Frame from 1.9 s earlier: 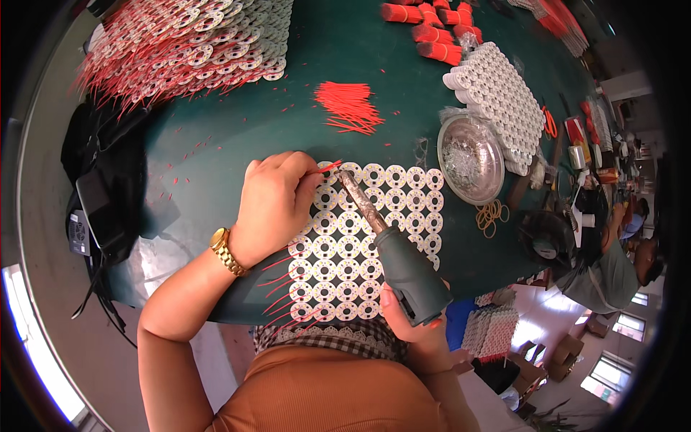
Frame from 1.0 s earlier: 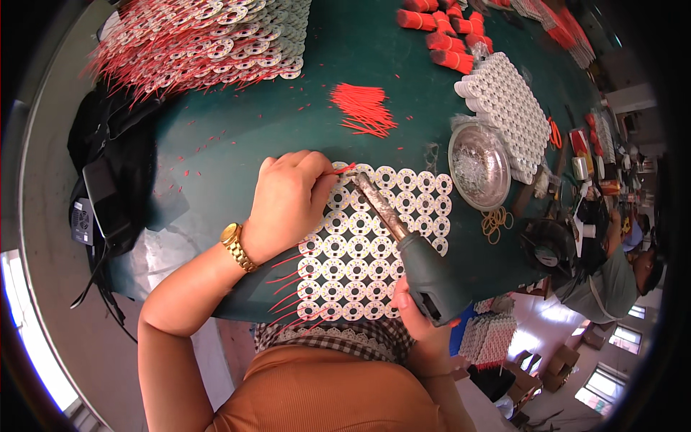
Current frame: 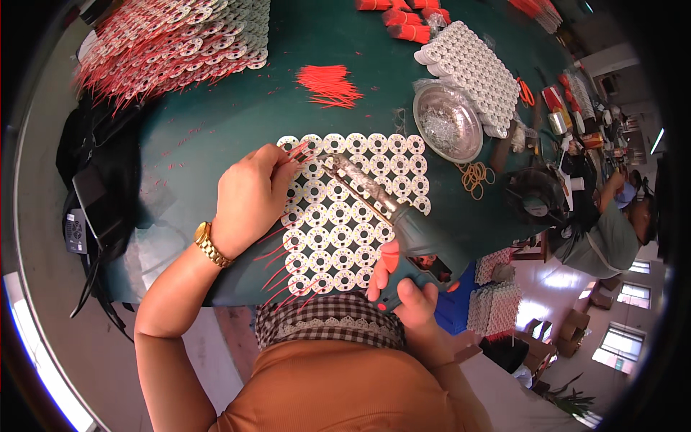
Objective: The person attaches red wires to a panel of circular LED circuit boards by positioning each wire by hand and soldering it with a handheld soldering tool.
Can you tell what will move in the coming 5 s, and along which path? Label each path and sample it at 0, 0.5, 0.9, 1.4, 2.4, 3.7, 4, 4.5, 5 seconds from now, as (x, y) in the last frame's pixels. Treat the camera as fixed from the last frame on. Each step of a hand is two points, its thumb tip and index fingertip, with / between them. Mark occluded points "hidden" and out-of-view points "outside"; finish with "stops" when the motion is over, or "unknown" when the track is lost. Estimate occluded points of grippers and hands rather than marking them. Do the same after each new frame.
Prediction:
dark green soldering gun: (415, 233) (395, 237) (395, 237) (389, 240) (422, 243) (375, 214) (371, 216) (422, 232) (413, 232)
small bunch of red wires: (297, 151) (301, 164) (293, 172) (292, 173) (296, 165) (309, 181) (310, 182) (301, 163) (296, 167)
left hand: (289, 166)/(280, 166) (289, 178)/(282, 177) (291, 178)/(282, 178) (290, 177)/(283, 178) (294, 175)/(285, 168) (302, 183)/(300, 175) (303, 184)/(301, 174) (288, 170)/(287, 163) (289, 173)/(283, 171)
right hand: (405, 286)/(386, 243) (387, 296)/(376, 250) (381, 297)/(379, 253) (373, 289)/(373, 278) (400, 293)/(396, 250) (361, 269)/(369, 238) (357, 271)/(365, 238) (395, 282)/(397, 243) (403, 284)/(387, 247)

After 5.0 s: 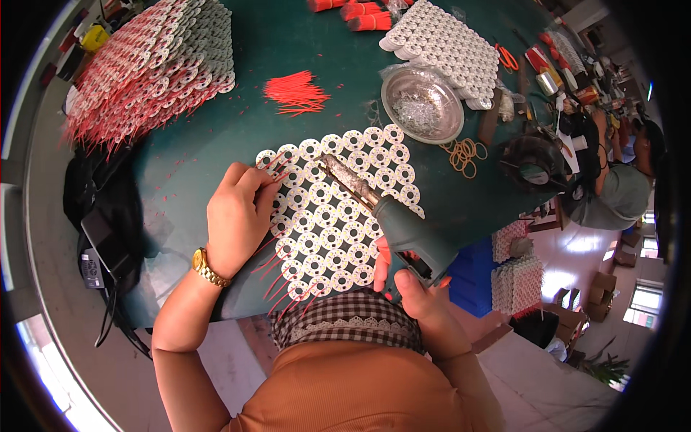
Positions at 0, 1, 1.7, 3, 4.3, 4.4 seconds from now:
dark green soldering gun: (399, 224) (409, 242) (398, 261) (369, 243) (402, 260) (398, 264)
small bunch of red wires: (279, 178) (282, 175) (287, 179) (297, 173) (285, 191) (291, 197)
left hand: (273, 185)/(267, 183) (272, 176)/(262, 173) (276, 183)/(270, 181) (290, 180)/(283, 182) (277, 199)/(269, 201) (283, 203)/(276, 206)
right hand: (395, 277)/(377, 242) (420, 296)/(384, 253) (392, 313)/(372, 269) (356, 297)/(365, 261) (383, 308)/(375, 293) (381, 317)/(372, 285)

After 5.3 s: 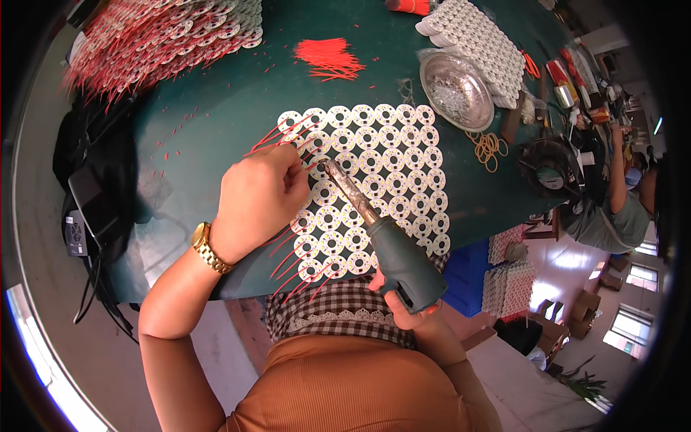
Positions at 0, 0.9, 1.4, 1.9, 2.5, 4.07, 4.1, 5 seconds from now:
dark green soldering gun: (392, 244) (402, 250) (411, 262) (399, 267) (395, 259) (394, 268) stops
small bunch of red wires: (312, 165) (310, 167) (278, 131) (324, 177) (324, 176) hidden hidden hidden
left hand: (295, 176)/(290, 177) (299, 177)/(290, 177) (274, 147)/(259, 154) (312, 182)/(299, 185) (312, 182)/(299, 186) (305, 202)/(292, 203) (305, 202)/(292, 203) (308, 197)/(294, 201)
right hand: (369, 294)/(373, 269) (380, 295)/(376, 282) (377, 308)/(381, 267) (374, 312)/(377, 270) (372, 308)/(378, 271) (376, 315)/(380, 277) stops

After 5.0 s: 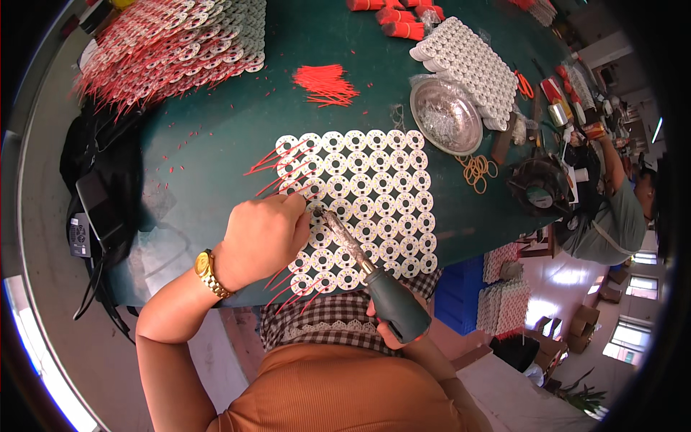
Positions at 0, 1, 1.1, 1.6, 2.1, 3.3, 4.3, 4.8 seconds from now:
dark green soldering gun: (383, 287) (411, 281) (412, 283) (415, 282) (409, 279) (391, 292) (408, 295) (399, 307)
small bunch of red wires: hidden hidden hidden (262, 60) (314, 227) (312, 221) (289, 239) (306, 228)
left hand: (304, 216)/(290, 218) (315, 94)/(318, 87) (314, 90)/(316, 86) (263, 72)/(263, 81) (300, 231)/(291, 232) (300, 230)/(291, 235) (284, 249)/(272, 254) (301, 240)/(290, 247)
right hand: (363, 327)/(369, 293) (387, 326)/(387, 292) (388, 321)/(386, 304) (394, 329)/(393, 285) (390, 329)/(389, 284) (370, 334)/(376, 300) (383, 341)/(386, 299) (382, 353)/(382, 320)

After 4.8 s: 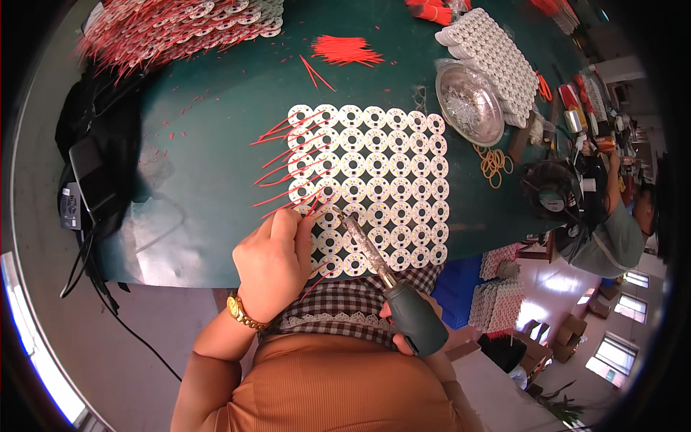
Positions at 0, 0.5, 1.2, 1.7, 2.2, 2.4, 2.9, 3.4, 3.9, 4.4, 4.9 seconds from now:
dark green soldering gun: (403, 298) (394, 297) (414, 297) (403, 301) (402, 301) (402, 303) (405, 303) (420, 308) (409, 309) (405, 313) (404, 312)
small bunch of red wires: (314, 207) (314, 207) (280, 207) (322, 226) (322, 225) (323, 226) (324, 228) (293, 251) (320, 248) stops
left hand: (307, 219)/(295, 227) (308, 219)/(295, 226) (281, 217)/(276, 221) (311, 231)/(296, 240) (311, 232)/(298, 244) (312, 232)/(299, 244) (313, 233)/(301, 241) (286, 248)/(281, 256) (308, 250)/(296, 260) stops
right hand: (381, 344)/(384, 310) (378, 331)/(382, 308) (384, 333)/(392, 304) (387, 336)/(389, 316) (384, 337)/(388, 313) (377, 347)/(391, 305) (382, 343)/(397, 309) (393, 349)/(397, 314) (386, 349)/(388, 319) stops

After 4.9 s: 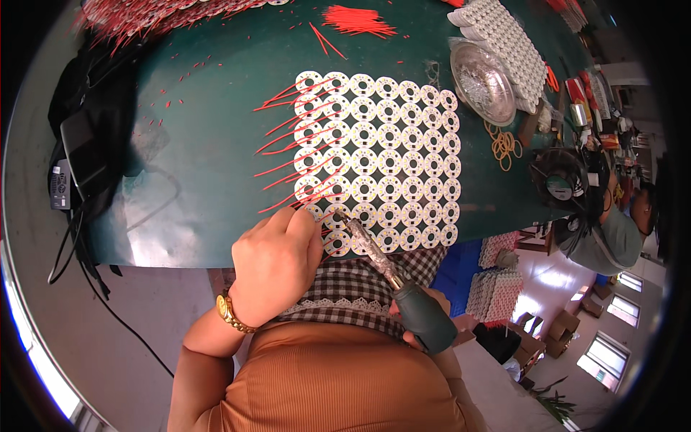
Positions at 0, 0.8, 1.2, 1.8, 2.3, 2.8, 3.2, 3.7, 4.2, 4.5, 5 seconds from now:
dark green soldering gun: (410, 297) (415, 297) (428, 303) (411, 303) (412, 303) (421, 291) (425, 291) (416, 300) (412, 301) (409, 303) (427, 306)
small bunch of red wires: (326, 225) (302, 224) (329, 222) (334, 223) (333, 224) (333, 223) (343, 217) (350, 215) stops
left hand: (312, 227)/(302, 237) (291, 223)/(280, 230) (325, 230)/(316, 233) (323, 228)/(316, 235) (324, 228)/(317, 237) (321, 228)/(313, 234) (330, 220)/(327, 220) (342, 216)/(334, 221) (338, 220)/(334, 222) (341, 218)/(334, 222) (343, 223)/(341, 224)
right hand: (394, 335)/(393, 306) (385, 335)/(395, 303) (398, 342)/(401, 314) (397, 341)/(397, 314) (392, 349)/(396, 307) (398, 336)/(400, 303) (400, 326)/(403, 299) (393, 345)/(397, 304) (387, 343)/(398, 304) (386, 345)/(399, 305) (400, 348)/(403, 310)

